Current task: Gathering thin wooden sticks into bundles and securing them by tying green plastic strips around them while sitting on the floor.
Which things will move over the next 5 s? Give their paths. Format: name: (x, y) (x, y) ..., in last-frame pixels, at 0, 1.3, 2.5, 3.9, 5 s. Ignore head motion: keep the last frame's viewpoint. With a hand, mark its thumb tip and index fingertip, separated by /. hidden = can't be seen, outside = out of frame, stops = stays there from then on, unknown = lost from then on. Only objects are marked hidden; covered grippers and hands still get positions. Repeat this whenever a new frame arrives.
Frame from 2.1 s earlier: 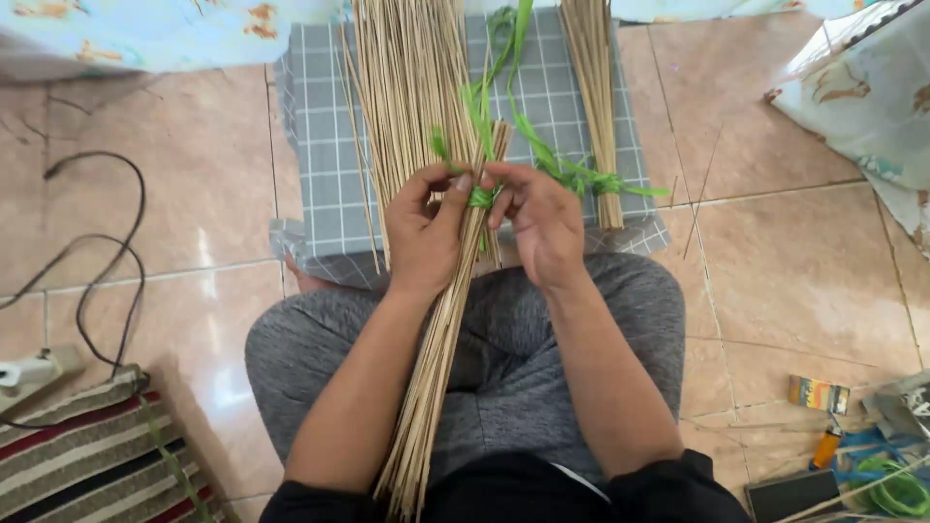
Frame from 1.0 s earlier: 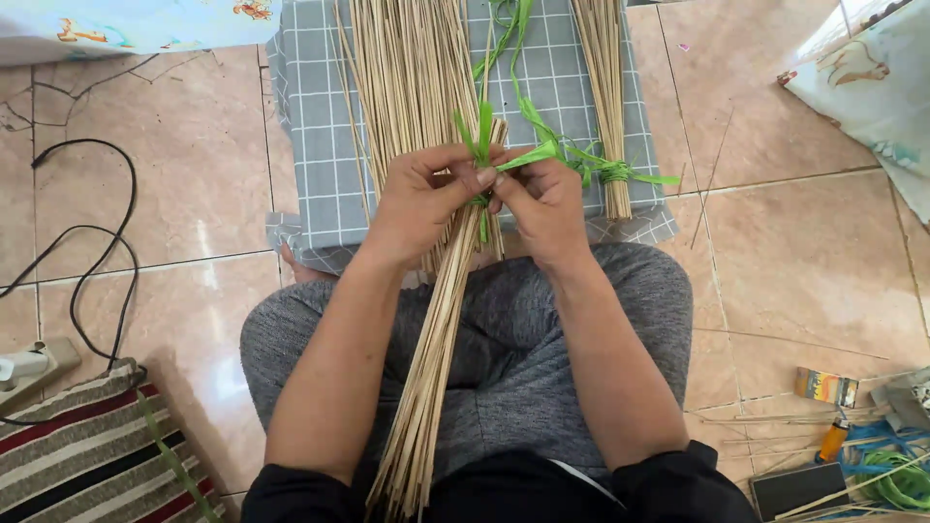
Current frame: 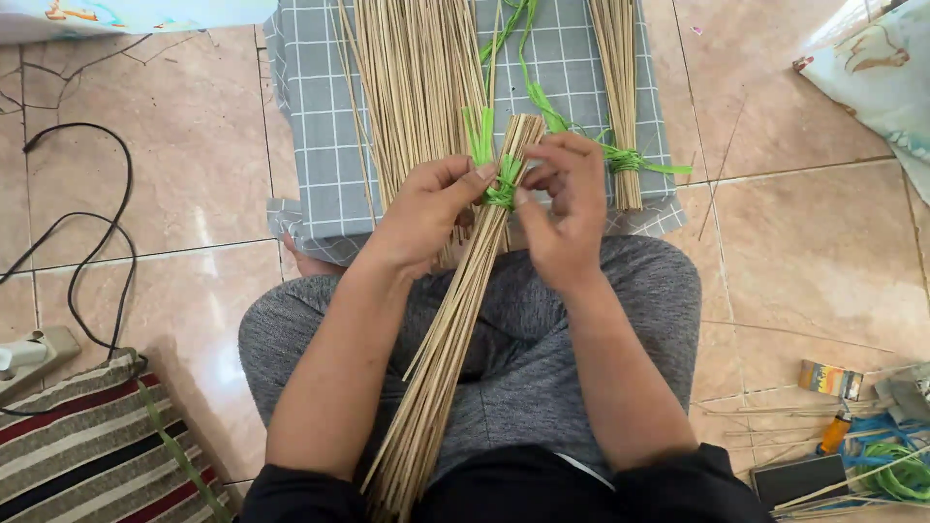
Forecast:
bundle of thin wooden sticks: (456, 312) (451, 315) (818, 132) (639, 69) (637, 53)
green plastic strip: (501, 189) (495, 198) (719, 299) hidden (655, 151)
left hand: (489, 172)/(490, 200) (461, 148)/(472, 154) (385, 155)/(391, 139) (434, 171)/(432, 162) (432, 142)/(395, 142)
right hand: (523, 181)/(526, 145) (534, 224)/(542, 246) (727, 273)/(747, 269) (627, 133)/(650, 115) (624, 130)/(646, 121)

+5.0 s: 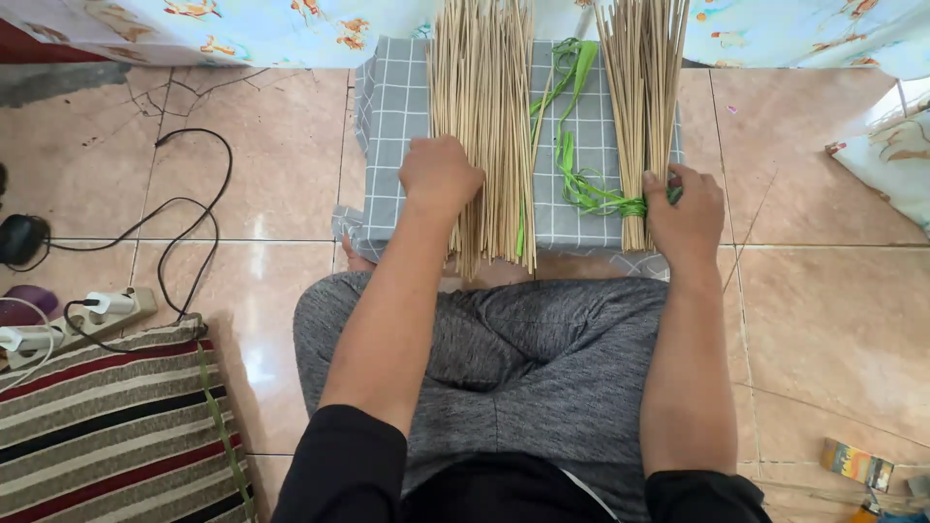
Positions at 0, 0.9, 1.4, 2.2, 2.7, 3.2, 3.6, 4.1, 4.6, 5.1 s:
bundle of thin wooden sticks: (661, 109) (661, 106) (667, 101) (623, 106) stops
green plastic strip: (673, 195) (672, 198) (673, 196) (639, 184) stops
bundle of thin wooden sticks: (448, 123) (451, 116) (456, 105) (433, 145) (462, 158) (469, 155) (499, 127) (671, 101) (416, 75) (430, 78)
left hand: (474, 168)/(442, 164) (452, 163)/(429, 135) (449, 156)/(425, 131) (464, 181)/(458, 145) (489, 231)/(486, 165) (492, 228)/(495, 177) (501, 236)/(507, 204) (521, 238)/(518, 194) (461, 120)/(455, 135) (461, 113)/(449, 131)
right hand: (646, 174)/(669, 170) (643, 179)/(667, 173) (645, 181)/(669, 173) (670, 168)/(685, 153) (630, 169)/(639, 157) (629, 169)/(636, 160) (594, 195)/(629, 145) (526, 138)/(542, 119) (549, 156)/(590, 96) (574, 194)/(575, 184)

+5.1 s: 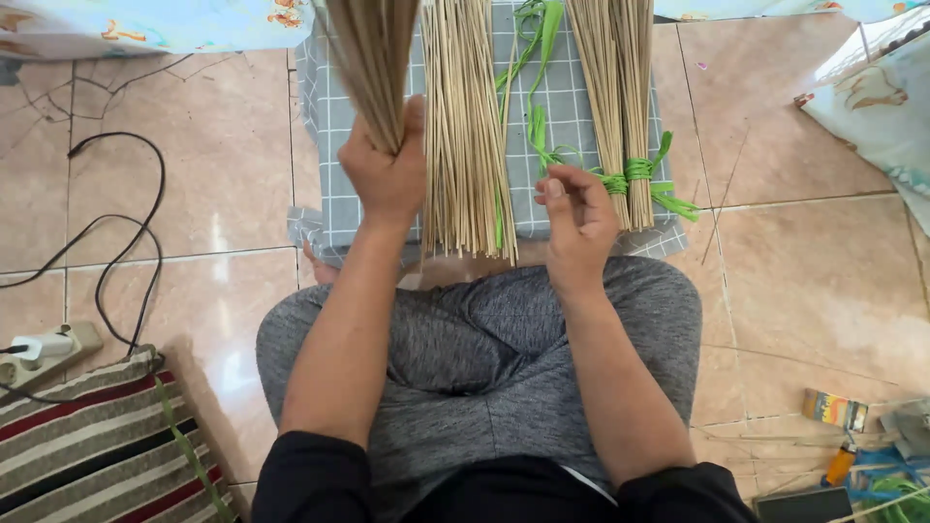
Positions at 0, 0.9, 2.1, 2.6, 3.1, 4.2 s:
bundle of thin wooden sticks: (375, 61) (361, 68) (585, 72) (580, 70) (362, 121) (316, 98)
left hand: (416, 100)/(405, 122) (400, 107)/(400, 132) (536, 237)/(531, 205) (542, 238)/(532, 226) (406, 138)/(428, 204) (463, 252)/(299, 212)
right hand: (553, 181)/(553, 169) (569, 173)/(559, 169) (484, 128)/(493, 94) (485, 125)/(490, 107) (559, 175)/(562, 168) (512, 246)/(516, 203)

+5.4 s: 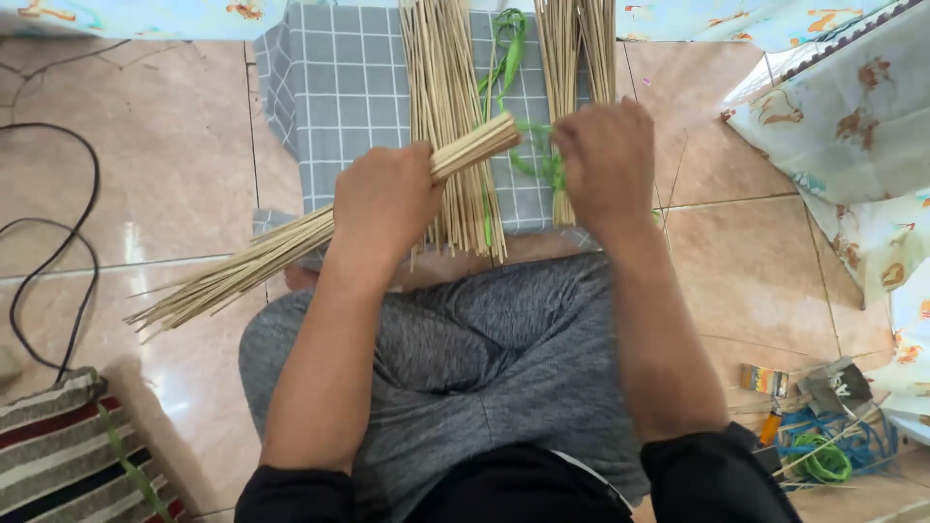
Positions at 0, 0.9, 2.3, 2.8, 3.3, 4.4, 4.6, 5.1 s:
bundle of thin wooden sticks: (320, 230) (292, 155) (388, 209) (398, 223) (415, 231) (383, 244) (337, 249) (250, 207)
green plastic strip: (541, 145) (509, 133) (493, 196) (547, 115) (514, 166) (561, 223) (543, 219) (578, 289)
left hand: (429, 182)/(418, 165) (339, 107)/(329, 96) (456, 189)/(458, 170) (528, 174)/(492, 173) (550, 208)/(550, 137) (563, 243)/(532, 230) (532, 231)/(510, 212) (464, 248)/(461, 240)
right hand: (544, 129)/(556, 128) (658, 192)/(661, 174) (499, 197)/(500, 183) (568, 152)/(561, 130) (547, 192)/(546, 195) (563, 236)/(561, 241) (537, 261)/(542, 277) (647, 250)/(613, 236)

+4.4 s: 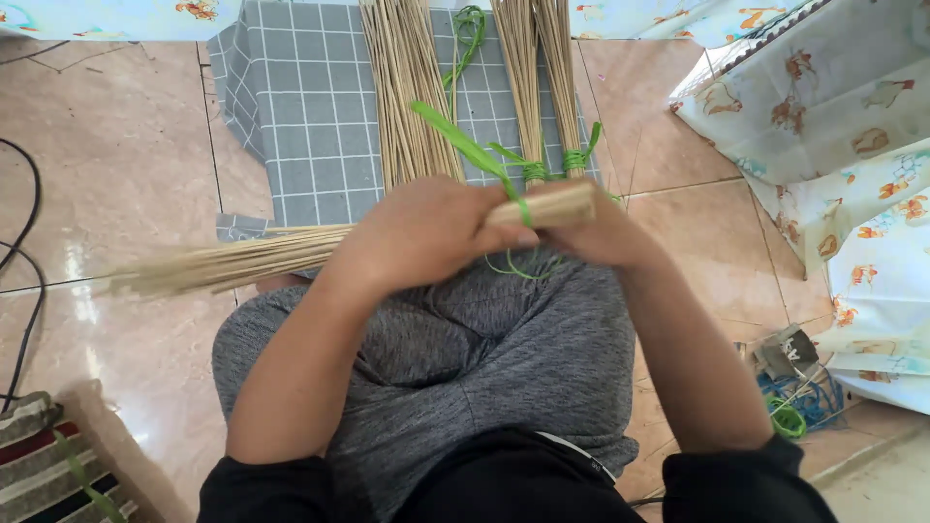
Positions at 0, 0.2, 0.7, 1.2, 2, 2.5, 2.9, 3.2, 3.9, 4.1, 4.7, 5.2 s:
bundle of thin wooden sticks: (346, 244) (297, 252) (199, 213) (157, 271) (142, 307) (200, 330) (274, 336) (147, 328) (162, 315) (228, 321) (283, 344) (334, 352)
green plastic strip: (520, 206) (503, 204) (516, 255) (450, 216) (460, 246) (478, 250) (514, 313) (443, 230) (457, 234) (516, 319) (530, 347) (458, 265)
left hand: (525, 231)/(495, 222) (495, 223)/(472, 207) (429, 246)/(426, 238) (424, 228)/(411, 193) (409, 244)/(412, 228) (454, 271)/(422, 258) (495, 322)/(455, 321) (409, 248)/(393, 235) (407, 237)/(399, 240) (474, 328)/(461, 304) (498, 353)/(469, 352) (456, 290)/(434, 265)
right hand: (525, 227)/(524, 232) (502, 253)/(508, 269) (603, 229)/(571, 218) (506, 325)/(479, 309) (552, 346)/(510, 324) (513, 289)/(486, 273) (511, 262)/(504, 267) (510, 351)/(493, 342) (553, 321)/(534, 310) (541, 233)/(531, 235) (554, 254)/(539, 252) (517, 329)/(508, 318)

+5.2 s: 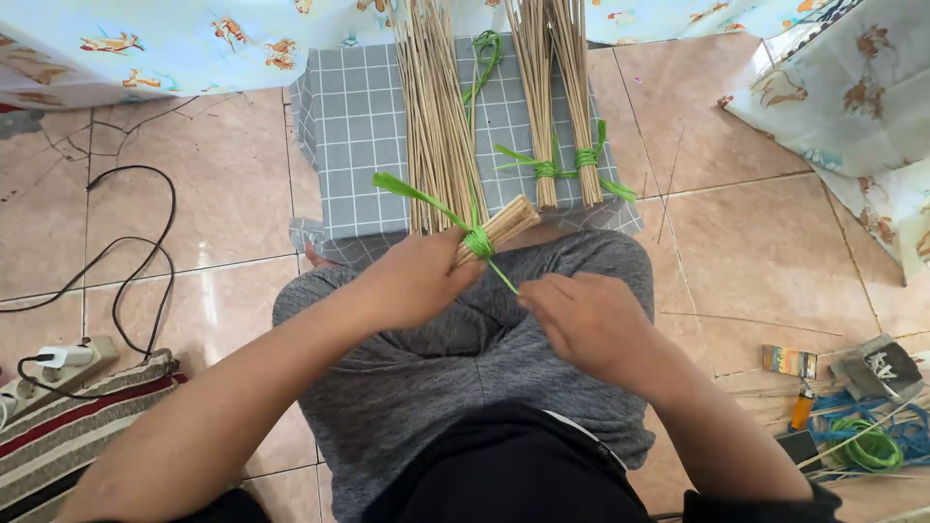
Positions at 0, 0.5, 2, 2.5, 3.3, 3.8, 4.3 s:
bundle of thin wooden sticks: (371, 312) (418, 349) (441, 312) (439, 315) (433, 308) (434, 295) (430, 299)
green plastic strip: (478, 243) (498, 249) (474, 179) (477, 193) (482, 197) (472, 190) (461, 194)
left hand: (474, 264)/(461, 246) (502, 256)/(493, 299) (467, 187)/(467, 189) (480, 197)/(474, 175) (472, 188)/(484, 183) (452, 189)/(465, 211) (431, 172)/(442, 186)
right hand: (530, 301)/(524, 293) (522, 248)/(511, 263) (488, 185)/(486, 175) (477, 195)/(476, 186) (484, 171)/(483, 185) (465, 198)/(478, 163) (508, 192)/(497, 213)

